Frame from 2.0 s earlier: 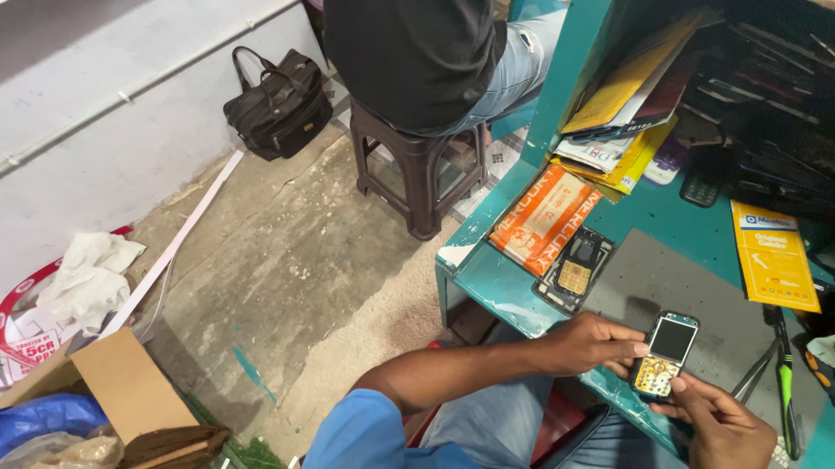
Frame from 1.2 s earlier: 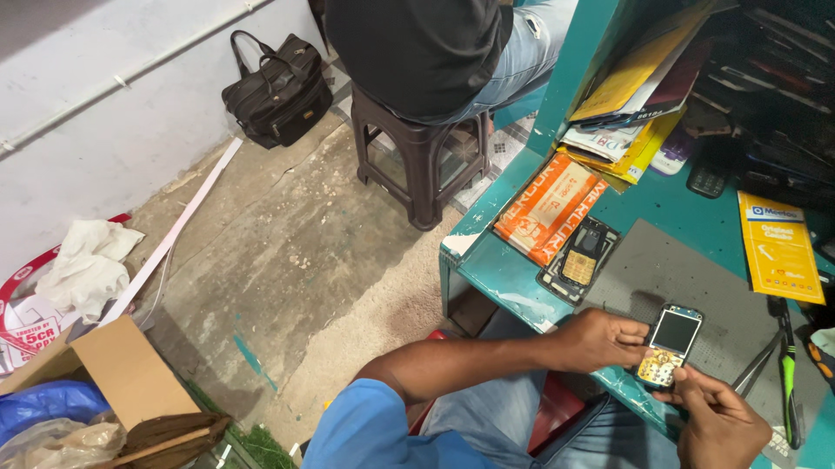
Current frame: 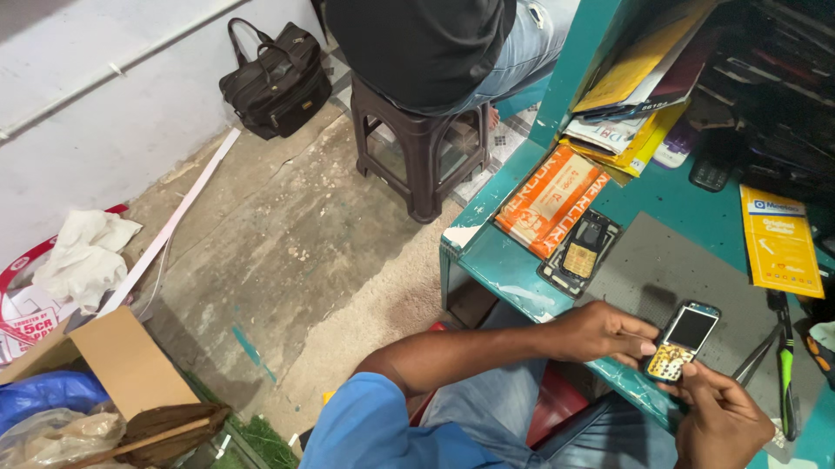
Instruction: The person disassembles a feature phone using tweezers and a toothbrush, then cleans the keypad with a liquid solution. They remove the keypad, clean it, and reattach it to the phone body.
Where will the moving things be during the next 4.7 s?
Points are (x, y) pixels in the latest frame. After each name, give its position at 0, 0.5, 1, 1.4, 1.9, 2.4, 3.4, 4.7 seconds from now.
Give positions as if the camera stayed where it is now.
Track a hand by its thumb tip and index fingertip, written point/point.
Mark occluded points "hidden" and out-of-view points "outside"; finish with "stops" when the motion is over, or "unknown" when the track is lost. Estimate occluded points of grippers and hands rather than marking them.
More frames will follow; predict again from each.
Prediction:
left hand: (645, 347)/(660, 338) (644, 348)/(654, 352) (623, 318)/(614, 336) (639, 308)/(617, 349) (641, 329)/(659, 331) (634, 322)/(657, 322) (622, 323)/(615, 343) (635, 355)/(645, 338)
right hand: (689, 369)/(686, 368) (685, 376)/(679, 374) (693, 377)/(687, 376) (694, 374)/(687, 375) (699, 378)/(692, 374) (700, 376)/(694, 374) (700, 379)/(696, 375) (694, 385)/(690, 379)

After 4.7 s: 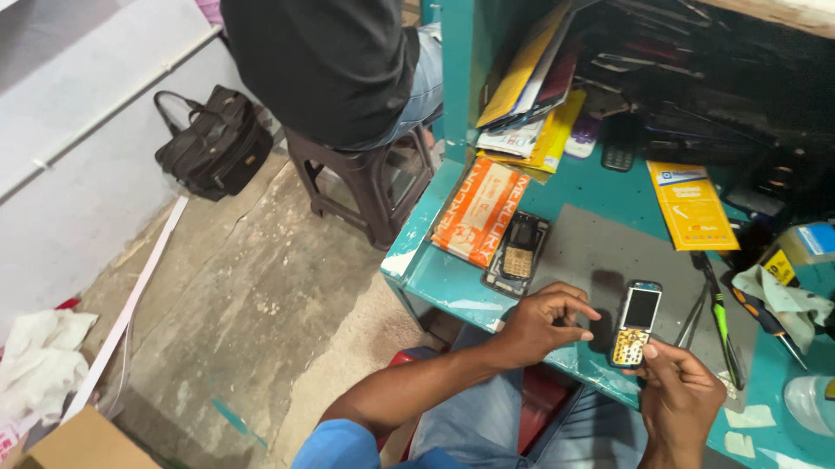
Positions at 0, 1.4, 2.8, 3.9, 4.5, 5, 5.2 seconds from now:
feature phone with exposed gold keypad board: (635, 324) (635, 325) (632, 321) (625, 303) stops
left hand: (588, 337)/(592, 319) (576, 325)/(577, 310) (555, 297)/(568, 283) (565, 295)/(585, 284) (570, 308)/(595, 299) (590, 343)/(599, 341) (589, 349)/(597, 348)
right hand: (651, 351)/(646, 345) (650, 350)/(646, 346) (645, 343)/(645, 339) (590, 301)/(594, 298) (608, 328)/(613, 332) (610, 351)/(606, 348) (612, 357)/(606, 355)

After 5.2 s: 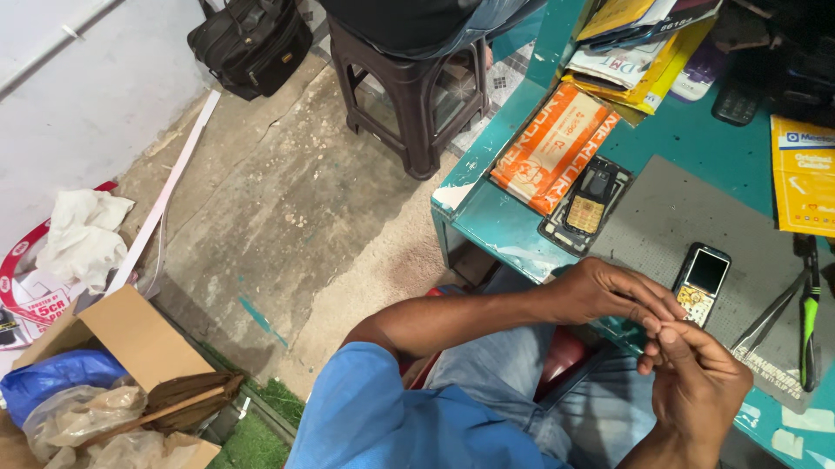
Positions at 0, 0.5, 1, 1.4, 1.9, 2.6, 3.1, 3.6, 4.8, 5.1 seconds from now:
metal tweezers: (768, 315) (768, 315) (768, 315) (768, 315) (768, 315) (768, 315) (769, 299) (720, 369) (677, 358) (681, 364)
left hand: (649, 321)/(657, 321) (650, 311)/(663, 302) (649, 301)/(663, 283) (652, 302)/(665, 290) (648, 300)/(663, 292) (649, 285)/(660, 282) (638, 243)/(667, 260) (636, 232)/(681, 263) (624, 244)/(661, 269) (626, 250)/(664, 270)
right hand: (671, 333)/(664, 330) (673, 340)/(661, 314) (666, 345)/(662, 295) (650, 340)/(652, 297) (635, 336)/(652, 305) (760, 323)/(778, 316) (767, 310)/(788, 314) (704, 322)/(741, 337) (674, 322)/(702, 317) (675, 335)/(697, 325)

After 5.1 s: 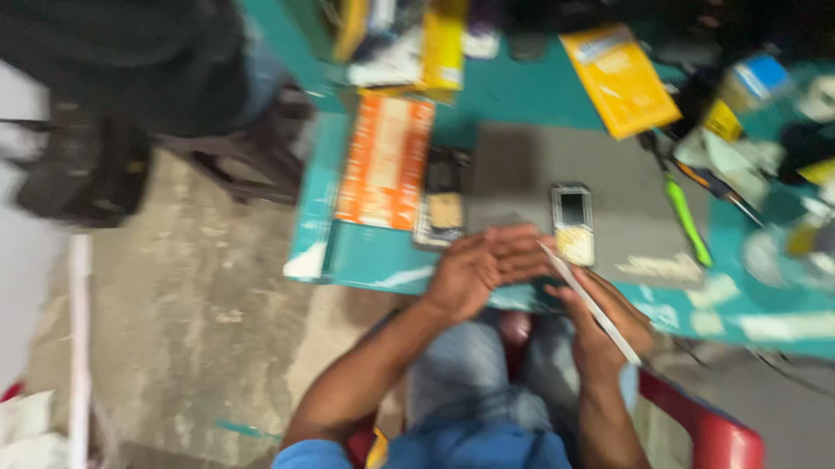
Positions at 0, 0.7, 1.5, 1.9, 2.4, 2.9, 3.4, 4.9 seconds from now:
metal tweezers: (590, 304) (572, 294) (575, 296) (578, 300) (595, 305) (612, 282) stops
left hand: (490, 230)/(533, 228) (482, 227)/(527, 228) (485, 229)/(528, 230) (484, 230)/(528, 234) (479, 226)/(522, 226) (512, 245)/(526, 219) (525, 254)/(537, 222) (525, 251)/(535, 224)
right hand: (565, 287)/(578, 269) (550, 274)/(564, 267) (551, 278)/(563, 273) (555, 280)/(566, 275) (574, 285)/(585, 280) (595, 263)/(601, 255) stops

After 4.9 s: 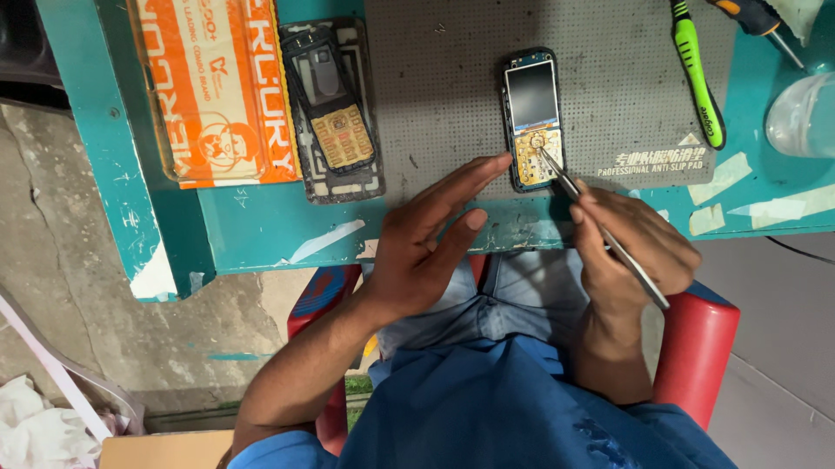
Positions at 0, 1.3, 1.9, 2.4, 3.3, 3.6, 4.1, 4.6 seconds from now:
metal tweezers: (603, 228) (616, 216) (602, 228) (608, 224) (631, 230) (628, 229) (625, 230) (616, 269)
left hand: (480, 216)/(491, 170) (506, 228)/(500, 155) (505, 228)/(501, 158) (505, 227)/(499, 158) (517, 235)/(517, 205) (516, 239)/(518, 216) (512, 238)/(513, 221) (507, 227)/(508, 212)
right hand: (580, 200)/(589, 193) (579, 200)/(593, 192) (560, 212)/(576, 203) (571, 204)/(582, 199) (608, 227)/(607, 221) (605, 227)/(602, 222) (600, 232)/(600, 225) (576, 258)/(601, 247)

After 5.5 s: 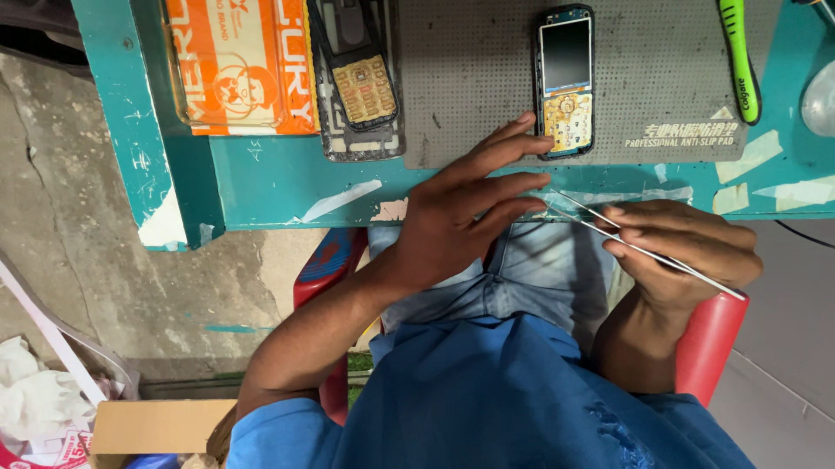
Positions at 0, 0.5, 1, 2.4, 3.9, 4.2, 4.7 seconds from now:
metal tweezers: (647, 248) (611, 246) (573, 247) (571, 246) (605, 221) stops
left hand: (540, 212)/(548, 184) (475, 145)/(533, 151) (467, 139)/(527, 138) (474, 146)/(524, 122) (502, 169)/(534, 139) (527, 190)/(542, 141) (549, 192)/(558, 131)
right hand: (605, 242)/(630, 230) (575, 228)/(603, 232) (557, 226)/(574, 232) (553, 217)/(571, 224) (582, 190)/(596, 188) stops

